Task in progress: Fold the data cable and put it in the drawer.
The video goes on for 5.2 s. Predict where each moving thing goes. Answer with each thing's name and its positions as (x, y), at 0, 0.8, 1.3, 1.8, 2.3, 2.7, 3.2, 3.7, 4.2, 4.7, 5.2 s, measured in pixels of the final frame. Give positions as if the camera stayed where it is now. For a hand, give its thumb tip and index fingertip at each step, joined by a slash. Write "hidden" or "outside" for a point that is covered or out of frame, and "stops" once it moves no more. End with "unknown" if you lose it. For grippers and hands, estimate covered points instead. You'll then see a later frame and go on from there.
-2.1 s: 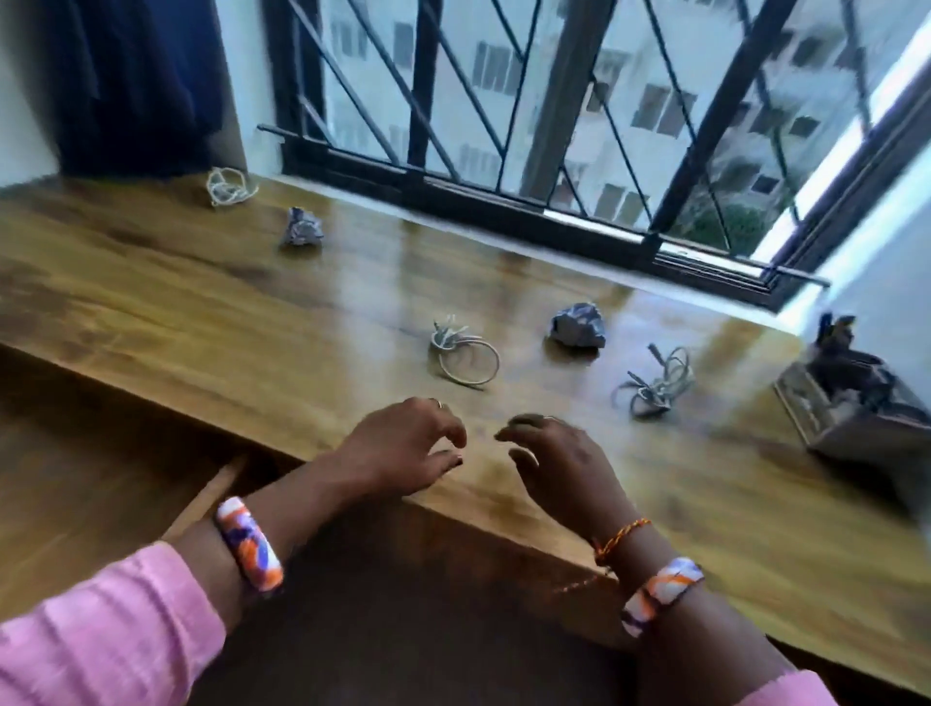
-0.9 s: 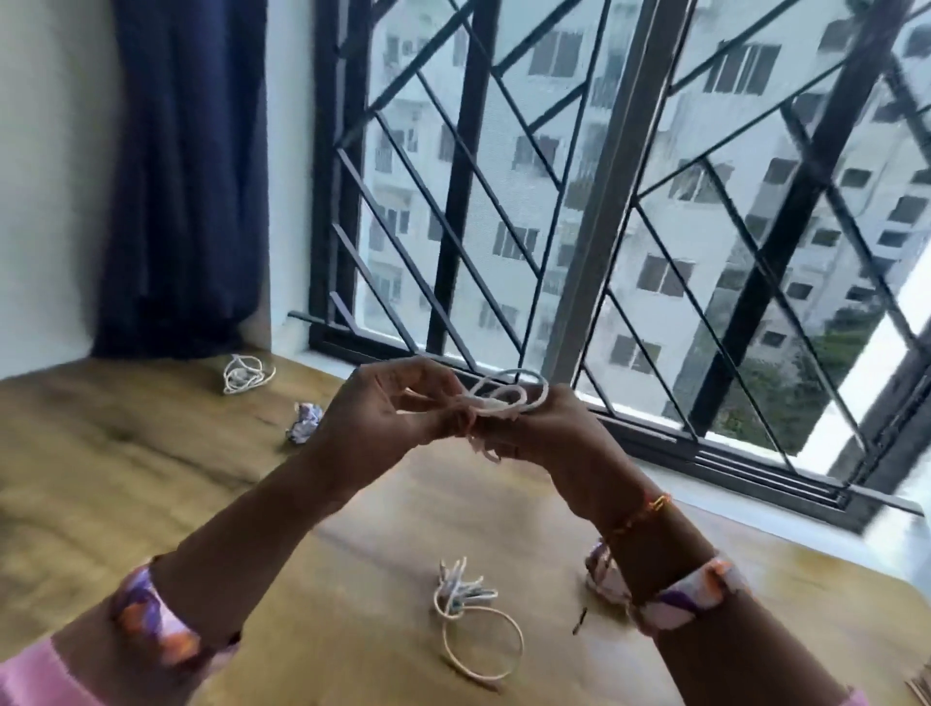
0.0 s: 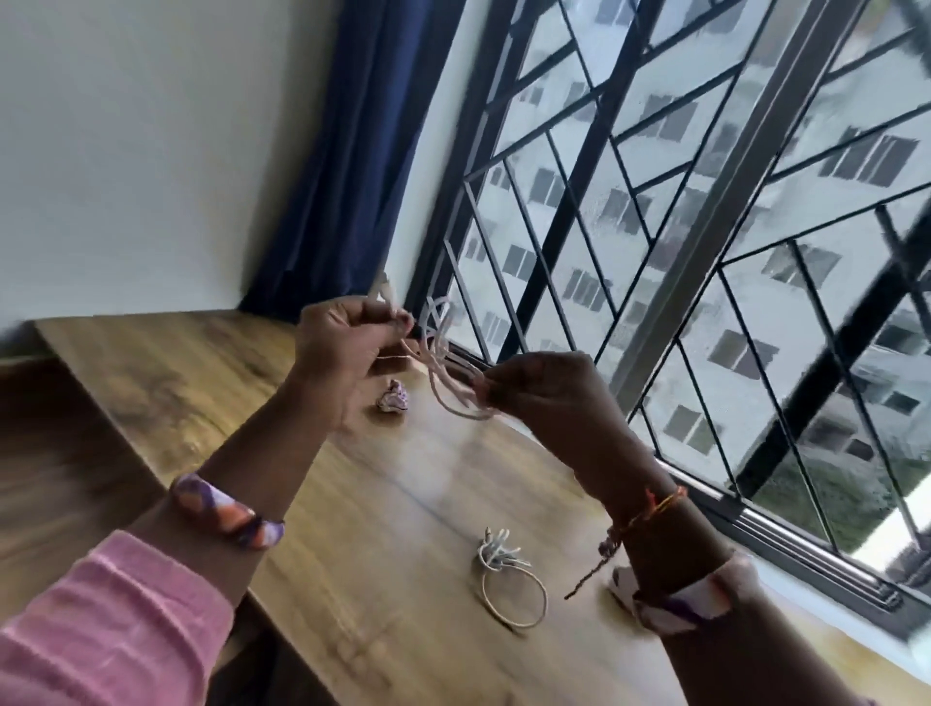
white data cable: (441, 357) outside outside outside (632, 277) (505, 253) (425, 227) (656, 631) hidden outside outside
left hand: (411, 322)/(409, 318) outside/(929, 663) outside (653, 396)/(676, 413) (675, 300)/(648, 258) (449, 238)/(463, 234) (359, 175)/(345, 187) (748, 419)/(587, 455) unknown
right hand: (468, 389)/(473, 391) outside outside outside (665, 187)/(670, 197) (657, 187)/(695, 178) (740, 281)/(729, 286) outside/(716, 542) outside outside outside

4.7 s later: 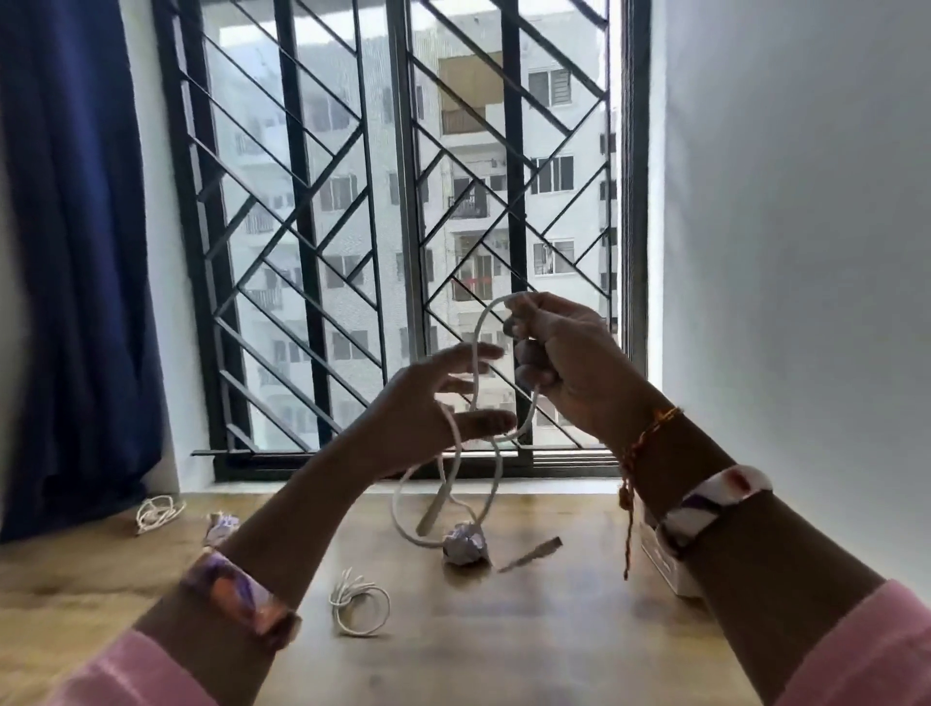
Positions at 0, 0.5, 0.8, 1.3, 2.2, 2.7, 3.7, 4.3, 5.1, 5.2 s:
white data cable: (473, 437) (483, 331) (481, 333) (471, 418) (334, 352) (255, 357) (430, 345) (438, 293) (299, 373) (296, 368)
left hand: (513, 423)/(510, 364) (410, 395)/(430, 383) (372, 359)/(366, 361) (438, 374)/(426, 378) (279, 352)/(282, 357) (212, 376)/(203, 358) (346, 450)/(379, 427) (404, 282)/(414, 300) (112, 323)/(151, 333) (195, 319)/(189, 339)
right hand: (509, 298)/(504, 306) (572, 275)/(576, 272) (586, 269)/(582, 270) (472, 345)/(482, 356) (363, 309)/(351, 317) (314, 290)/(315, 308) (504, 257)/(508, 250) (448, 290)/(454, 309) (328, 379)/(343, 381) (325, 364)/(343, 370)

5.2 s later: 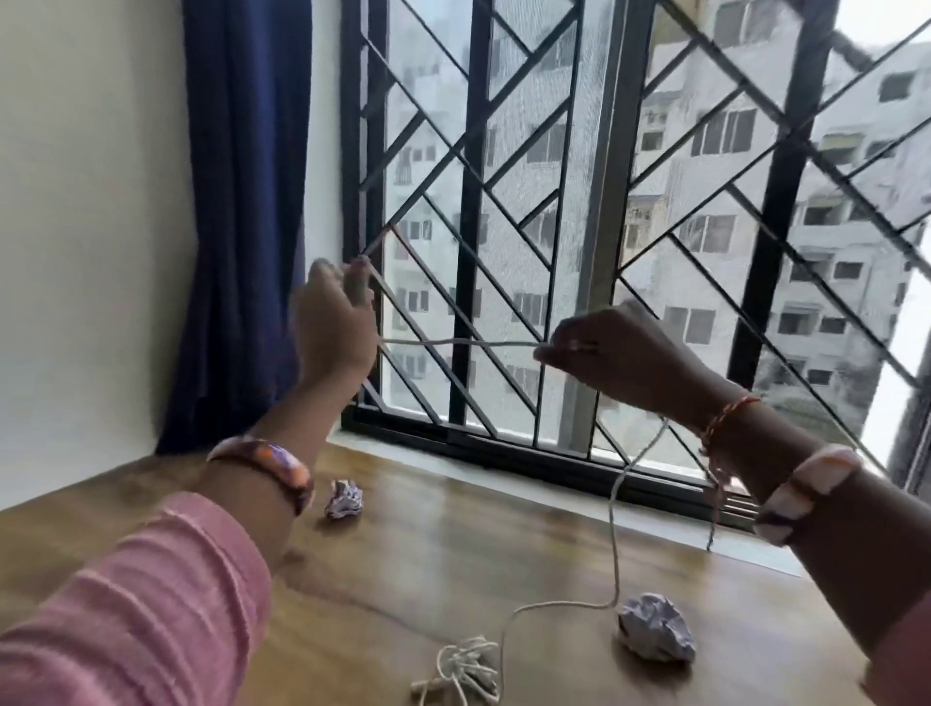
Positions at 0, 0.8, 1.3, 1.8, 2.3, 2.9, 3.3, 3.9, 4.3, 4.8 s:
white data cable: (480, 344) (564, 348) (786, 359) (733, 336) (641, 298) (402, 259) (270, 115) hidden hidden (215, 158)
left hand: (356, 251)/(343, 279) (445, 279)/(458, 268) (827, 338)/(775, 421) (590, 185)/(588, 204) (697, 244)/(708, 338) (421, 257)/(407, 278) outside unknown
right hand: (530, 346)/(550, 358) (620, 376)/(642, 391) (808, 324)/(799, 347) (797, 364)/(810, 396) (704, 211)/(732, 261) (475, 290)/(474, 297) (357, 246)/(356, 277) unknown

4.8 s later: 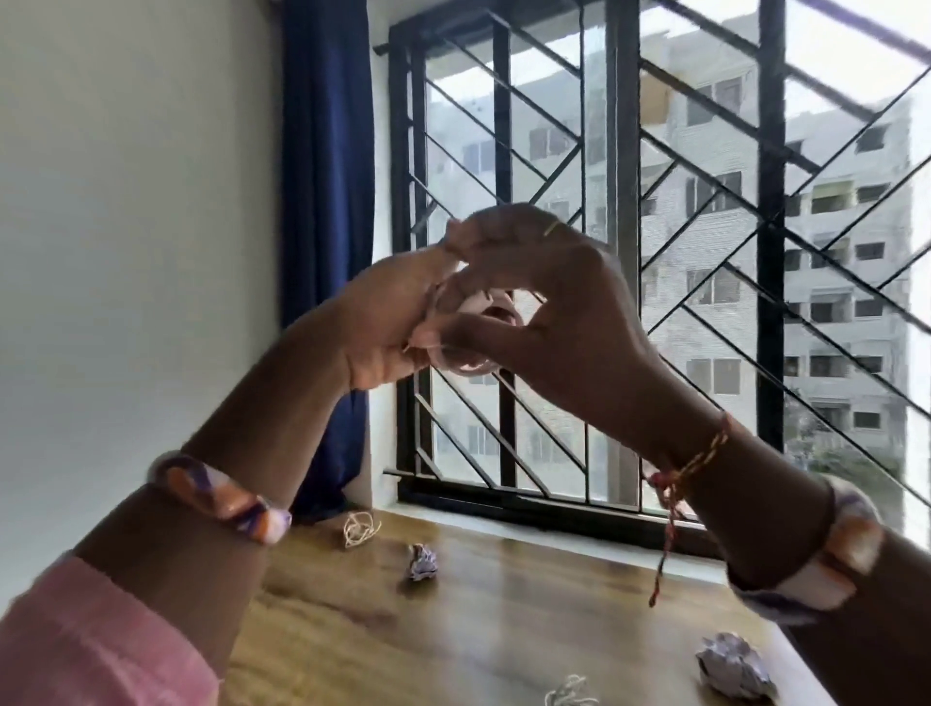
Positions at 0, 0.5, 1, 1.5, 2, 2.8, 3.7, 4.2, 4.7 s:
white data cable: (473, 332) (432, 348) (614, 390) (719, 464) (526, 361) (763, 391) (788, 480) outside outside
left hand: (478, 254)/(515, 278) (454, 265)/(462, 301) (621, 344)/(603, 363) (722, 412)/(678, 350) (505, 330)/(479, 315) (761, 362)/(744, 354) (812, 460)/(773, 476) (859, 637)/outside outside
right hand: (411, 334)/(426, 309) (386, 320)/(395, 299) (596, 254)/(596, 297) (681, 344)/(633, 388) (504, 374)/(500, 390) (744, 380)/(753, 406) (779, 470)/(802, 497) outside/(817, 593) outside

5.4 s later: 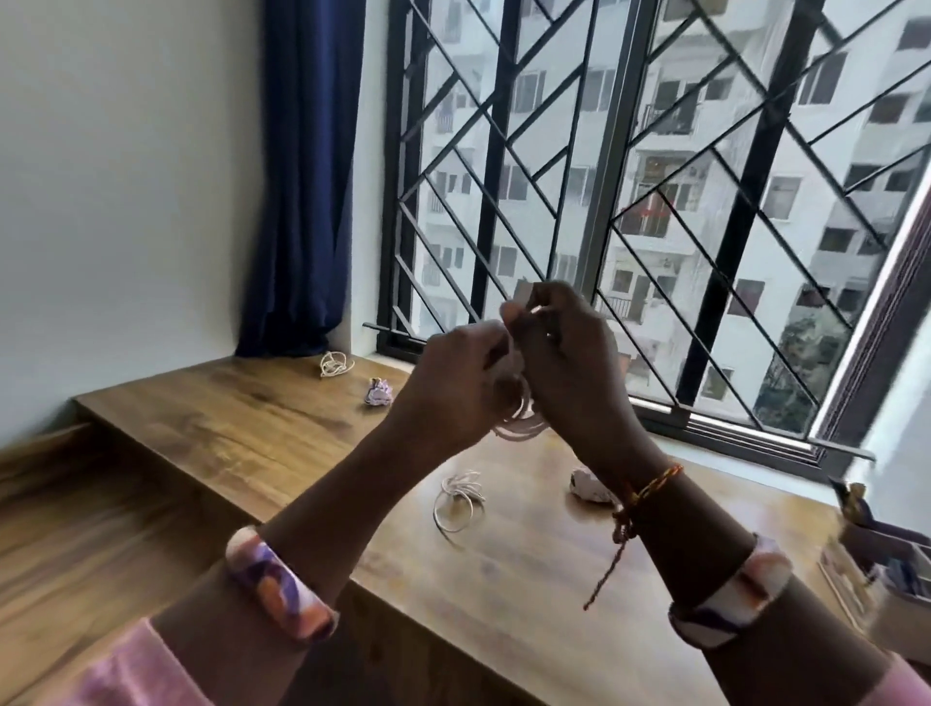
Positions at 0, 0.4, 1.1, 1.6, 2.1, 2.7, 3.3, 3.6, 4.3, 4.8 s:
white data cable: (519, 408) (668, 354) (603, 306) (561, 330) (506, 315) (376, 390) (168, 473) (174, 544) (254, 583) (245, 560)
white data cable: (458, 502) (458, 502) (458, 502) (458, 502) (458, 502) (458, 502) (458, 502) (458, 502) (456, 517) (455, 528)
left hand: (527, 370)/(514, 373) (635, 348)/(646, 310) (597, 300)/(605, 288) (569, 325)/(557, 342) (521, 300)/(524, 323) (409, 352)/(405, 391) (177, 454)/(201, 466) (168, 542)/(168, 548) (244, 565)/(227, 573) (375, 482)/(368, 497)
right hand: (502, 301)/(510, 318) (650, 294)/(632, 320) (586, 307)/(584, 325) (553, 327)/(550, 339) (501, 318)/(512, 325) (377, 396)/(391, 356) (201, 471)/(184, 449) (233, 514)/(212, 496) (380, 458)/(365, 450) (456, 518)/(440, 496)

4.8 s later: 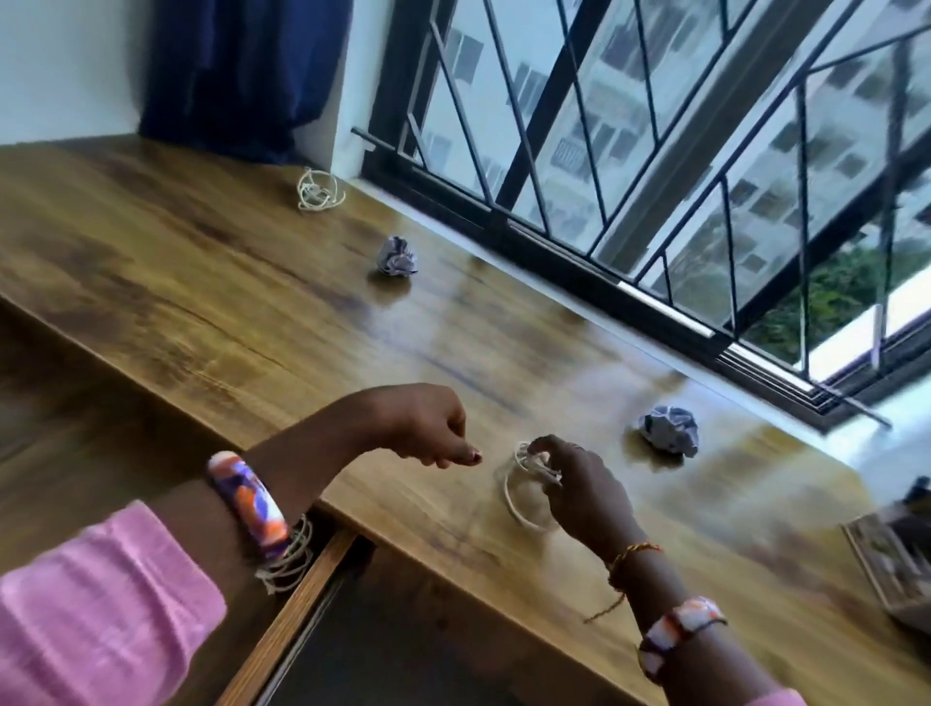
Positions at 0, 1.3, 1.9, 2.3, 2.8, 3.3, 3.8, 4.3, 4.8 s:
white data cable: (529, 477) (871, 352) (641, 560) (623, 522) (638, 399) (560, 249) (597, 256) (790, 347) (901, 451)
left hand: (484, 453)/(456, 460) (905, 283)/(861, 351) (693, 410)/(686, 420) (656, 538)/(623, 527) (639, 390)/(639, 393) (451, 162)/(452, 142) (653, 196)/(549, 231) outside/(916, 316) outside
right hand: (555, 483)/(527, 447) outside (691, 568)/(644, 505) (655, 498)/(658, 496) (703, 428)/(699, 382) (661, 283)/(655, 290) (707, 243)/(716, 242) (918, 386)/outside outside

